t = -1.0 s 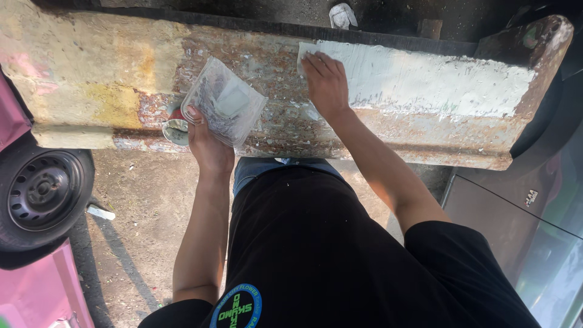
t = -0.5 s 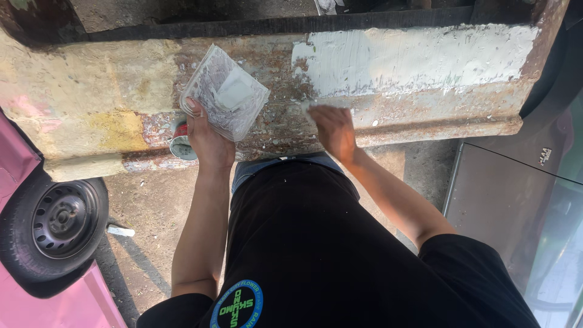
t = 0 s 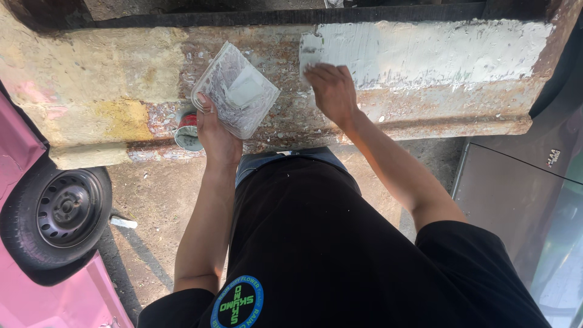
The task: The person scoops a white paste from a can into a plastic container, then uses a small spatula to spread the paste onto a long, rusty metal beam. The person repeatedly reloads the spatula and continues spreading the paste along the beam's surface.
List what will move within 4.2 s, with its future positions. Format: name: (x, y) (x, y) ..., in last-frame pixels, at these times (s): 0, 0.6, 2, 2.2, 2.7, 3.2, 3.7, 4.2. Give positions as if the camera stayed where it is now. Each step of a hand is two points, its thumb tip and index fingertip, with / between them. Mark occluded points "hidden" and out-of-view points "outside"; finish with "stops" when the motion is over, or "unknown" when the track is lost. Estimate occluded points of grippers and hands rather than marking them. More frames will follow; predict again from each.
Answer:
clear plastic container lid with paste: (237, 91) (241, 89) (276, 83) (277, 84) (266, 87) (242, 89) (247, 84) (252, 84)
small flat putty spatula: (312, 69) (310, 55) (334, 88) (318, 89) (326, 64) (313, 99) (309, 80) (310, 66)
left hand: (199, 95)/(216, 75) (203, 95)/(221, 74) (249, 83)/(265, 69) (258, 86)/(273, 74) (255, 90)/(262, 80) (226, 93)/(238, 80) (230, 89)/(242, 76) (233, 89)/(246, 76)
right hand: (318, 79)/(305, 76) (314, 69)/(304, 60) (338, 86)/(336, 79) (323, 84)/(320, 78) (333, 63)/(329, 60) (319, 112)/(307, 107) (316, 93)/(301, 86) (315, 76)/(306, 68)

